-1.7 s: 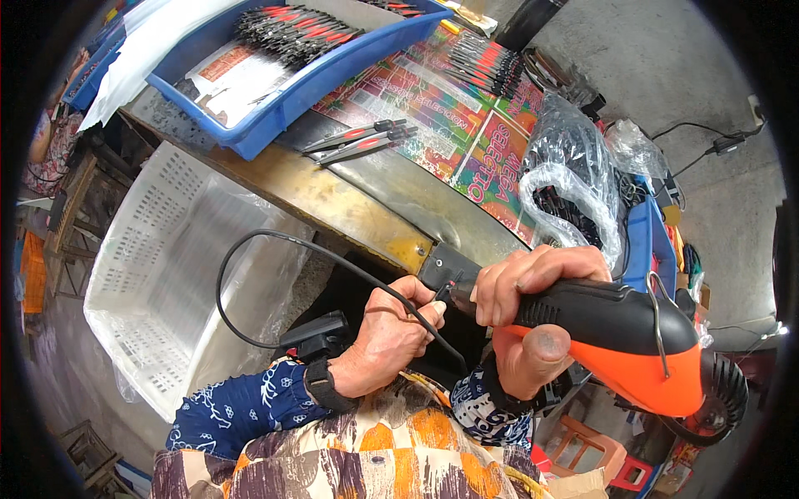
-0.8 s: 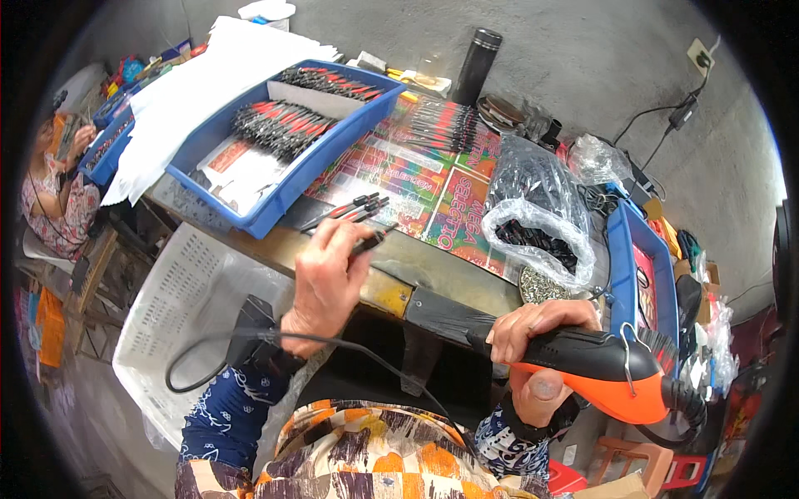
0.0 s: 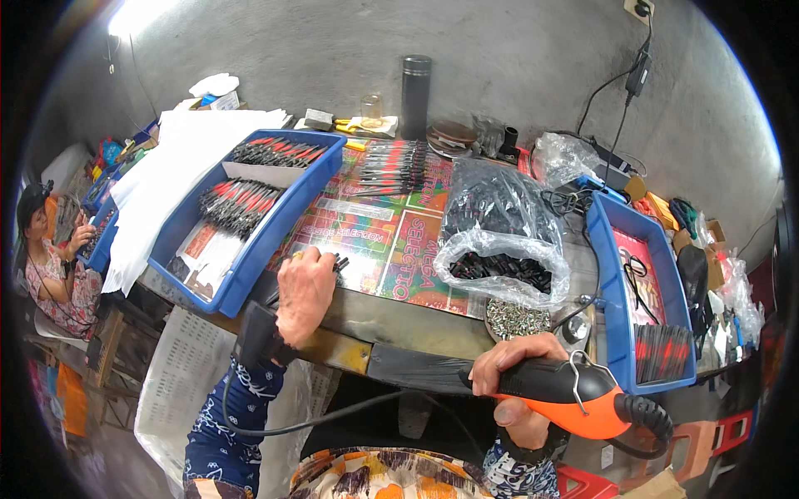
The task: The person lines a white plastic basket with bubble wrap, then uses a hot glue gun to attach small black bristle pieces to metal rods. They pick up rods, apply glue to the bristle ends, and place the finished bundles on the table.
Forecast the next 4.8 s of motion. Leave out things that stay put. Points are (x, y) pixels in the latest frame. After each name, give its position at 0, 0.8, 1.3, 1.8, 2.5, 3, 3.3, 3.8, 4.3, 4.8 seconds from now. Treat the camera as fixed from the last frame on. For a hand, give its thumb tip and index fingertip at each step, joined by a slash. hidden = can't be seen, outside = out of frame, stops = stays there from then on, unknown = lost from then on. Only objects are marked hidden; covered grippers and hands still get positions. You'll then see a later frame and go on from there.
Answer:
orange and black electric screwdriver: (559, 393) (583, 363) (580, 370) (562, 410) (506, 438) (476, 410) (466, 411) (455, 412) (431, 414) (437, 402)
red and black drawing compass: (387, 192) (403, 185) (403, 183) (409, 290) (386, 385) stops
left hand: (328, 268)/(326, 267) (398, 190)/(398, 187) (399, 180)/(397, 173) (409, 301)/(408, 282) (390, 389)/(392, 387) (397, 389)/(397, 390) stops
right hand: (488, 414)/(508, 355) (555, 388)/(540, 345) (551, 397)/(538, 348) (491, 445)/(515, 365) (430, 464)/(458, 387) (416, 444)/(433, 368) (418, 449)/(431, 364) (430, 472)/(429, 365) (384, 446)/(404, 369) (403, 444)/(411, 360)

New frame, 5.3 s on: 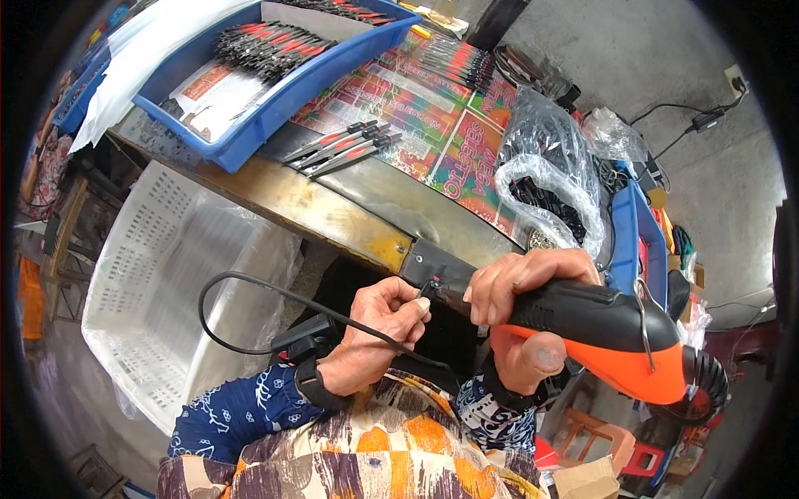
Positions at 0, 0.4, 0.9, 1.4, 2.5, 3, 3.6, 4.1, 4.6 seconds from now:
orange and black electric screwdriver: (594, 332) (595, 334) (592, 326) (585, 313) (583, 332) (615, 361) (471, 309) (468, 316) (466, 314)
red and black drawing compass: (427, 292) (428, 292) (428, 293) (427, 294) (426, 291) (385, 218) (426, 249) (414, 272) (400, 283)
left hand: (429, 299)/(425, 304) (430, 301)/(425, 304) (430, 302)/(426, 304) (431, 300)/(424, 307) (430, 300)/(423, 302) (385, 233)/(379, 216) (434, 265)/(420, 242) (418, 304)/(414, 262) (404, 310)/(399, 266)
right hand: (561, 377)/(528, 267) (570, 411)/(534, 268) (569, 406)/(535, 271) (530, 355)/(509, 256) (496, 346)/(523, 264) (519, 367)/(567, 299) (415, 322)/(437, 286) (412, 328)/(430, 294) (404, 332)/(418, 301)

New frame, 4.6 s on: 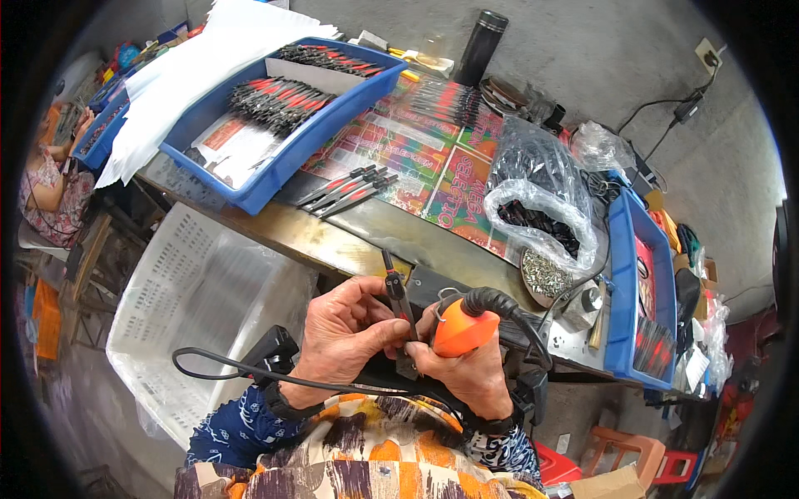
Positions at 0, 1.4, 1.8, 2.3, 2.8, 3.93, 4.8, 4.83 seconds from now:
orange and black electric screwdriver: (462, 327) (468, 327) (468, 326) (473, 324) (481, 317) (554, 306) (578, 314) (580, 314)
red and black drawing compass: (399, 302) (395, 314) (392, 317) (388, 321) (384, 309) (353, 208) (368, 203) (368, 203)
left hand: (404, 325)/(398, 288) (399, 332)/(393, 303) (394, 334)/(389, 303) (396, 346)/(409, 328) (394, 331)/(401, 321) (347, 218)/(341, 209) (351, 175)/(352, 171) (351, 170)/(352, 165)
right hand: (407, 346)/(418, 318) (413, 352)/(427, 341) (412, 354)/(427, 342) (409, 351)/(427, 334) (421, 342)/(442, 310) (484, 321)/(505, 299) (504, 322)/(521, 309) (505, 323)/(523, 308)

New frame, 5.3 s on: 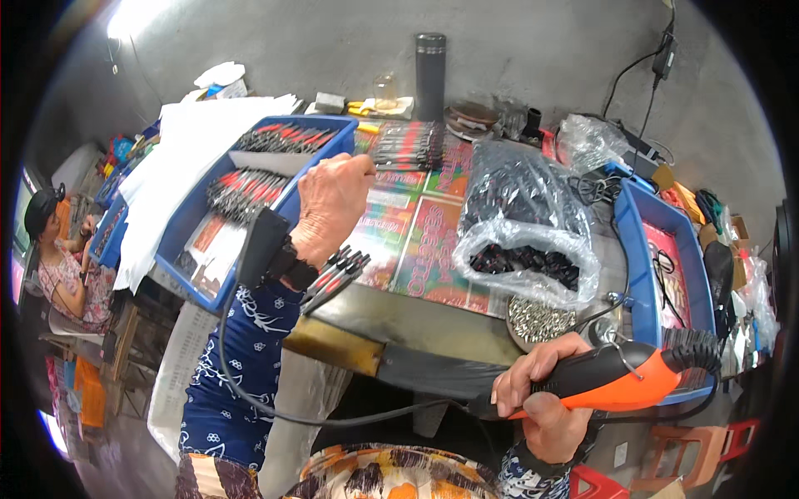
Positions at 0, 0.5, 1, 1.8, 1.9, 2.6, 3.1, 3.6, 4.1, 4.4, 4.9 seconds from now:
orange and black electric screwdriver: (599, 379) (608, 355) (608, 349) (606, 364) (605, 374) (543, 454) (482, 452) (461, 433) (442, 432) (438, 427) (444, 414)
red and black drawing compass: (406, 168) (406, 168) (420, 168) (417, 166) (417, 157) (375, 382) (406, 386) stops
left hand: (370, 174)/(366, 172) (401, 166)/(398, 164) (412, 164)/(411, 158) (410, 143)/(408, 135) (414, 136)/(410, 126) (375, 391)/(379, 378) (407, 389)/(410, 392) stops
right hand: (523, 395)/(544, 365) (558, 369)/(559, 347) (554, 364)/(558, 344) (541, 377)/(559, 352) (534, 384)/(556, 357) (465, 453)/(499, 391) (410, 459)/(450, 380) (399, 445)/(442, 375) (372, 434)/(417, 373) (378, 429)/(418, 370) (383, 432)/(426, 350)

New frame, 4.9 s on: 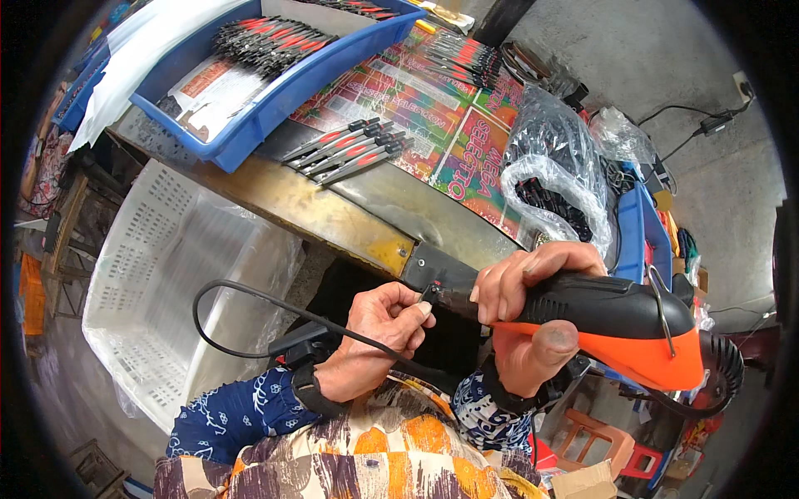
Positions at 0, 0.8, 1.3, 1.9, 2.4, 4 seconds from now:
orange and black electric screwdriver: (604, 324) (602, 341) (598, 321) (597, 309) (597, 322) (614, 358)
bunch of red and black drawing compasses: (350, 150) (350, 150) (350, 150) (350, 150) (350, 150) (370, 144)
left hand: (431, 306)/(428, 308) (429, 305)/(427, 307) (429, 306)/(426, 310) (428, 306)/(422, 311) (435, 298)/(425, 309) (375, 161)/(346, 131)
right hand: (576, 342)/(538, 257) (570, 370)/(542, 267) (528, 331)/(518, 255) (513, 319)/(514, 251) (515, 320)/(512, 246) (569, 351)/(570, 302)

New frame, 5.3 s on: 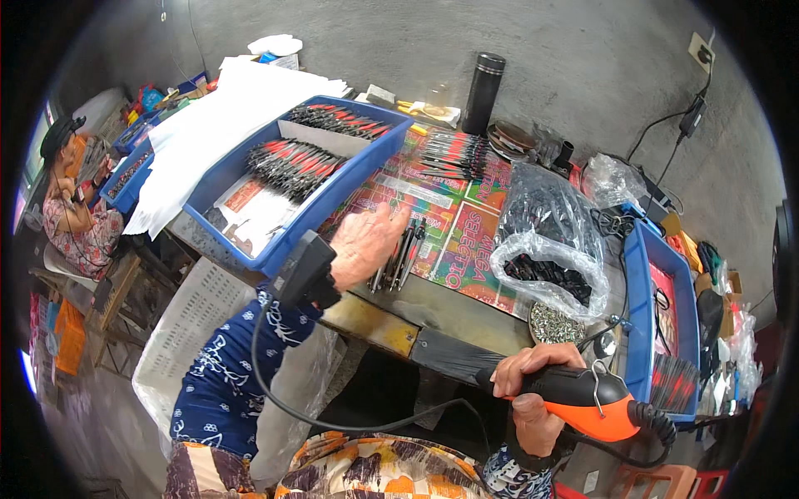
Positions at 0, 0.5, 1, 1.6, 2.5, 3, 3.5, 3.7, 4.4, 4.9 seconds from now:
orange and black electric screwdriver: (574, 397) (577, 394) (574, 391) (556, 384) (509, 360) (540, 366) (590, 376) (606, 368) (615, 356) (616, 362)
bunch of red and black drawing compasses: (397, 253) (392, 253) (390, 249) (262, 335) (283, 327) (258, 330) hidden hidden hidden hidden
left hand: (390, 239)/(404, 214) (378, 250)/(404, 242) (372, 252)/(381, 238) (254, 351)/(260, 334) (285, 342)/(278, 328) (252, 318)/(249, 315) (375, 234)/(367, 232) (416, 198)/(412, 194) (450, 179)/(451, 176) (460, 184)/(453, 179)
right hand: (516, 398)/(533, 361) (507, 393)/(534, 360) (524, 391)/(538, 355) (521, 377)/(539, 347) (478, 357)/(502, 323) (490, 362)/(521, 330) (539, 375)/(552, 342) (563, 369)/(564, 340) (591, 356)/(578, 338) (563, 372)/(579, 337)

